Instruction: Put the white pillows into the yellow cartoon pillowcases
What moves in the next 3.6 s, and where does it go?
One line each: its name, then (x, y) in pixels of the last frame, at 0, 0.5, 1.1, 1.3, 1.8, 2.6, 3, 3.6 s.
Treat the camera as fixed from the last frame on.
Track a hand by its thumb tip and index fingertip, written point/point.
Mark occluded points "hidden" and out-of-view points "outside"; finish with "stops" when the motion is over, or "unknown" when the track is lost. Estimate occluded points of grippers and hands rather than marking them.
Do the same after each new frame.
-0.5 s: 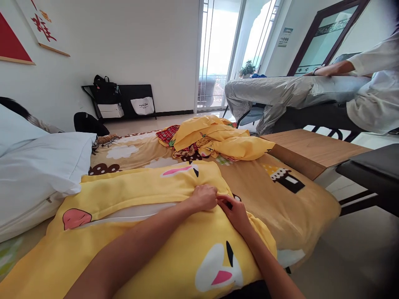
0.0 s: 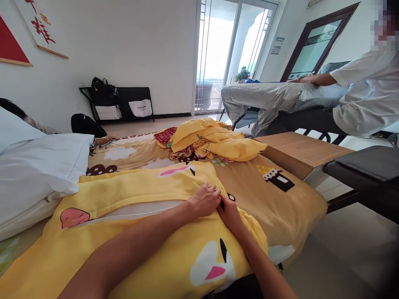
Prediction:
left hand: (216, 201)/(215, 202) (212, 199)/(212, 199) (209, 195)/(209, 199) (210, 195)/(210, 200) (213, 192)/(211, 198) (214, 195)/(213, 202) (214, 198)/(212, 205) (213, 192)/(214, 197)
right hand: (216, 201)/(213, 201) (213, 200)/(214, 201) (213, 198)/(214, 202) (214, 198)/(215, 201) (222, 193)/(221, 195) (219, 198)/(218, 204) (220, 195)/(219, 197) (215, 194)/(218, 202)

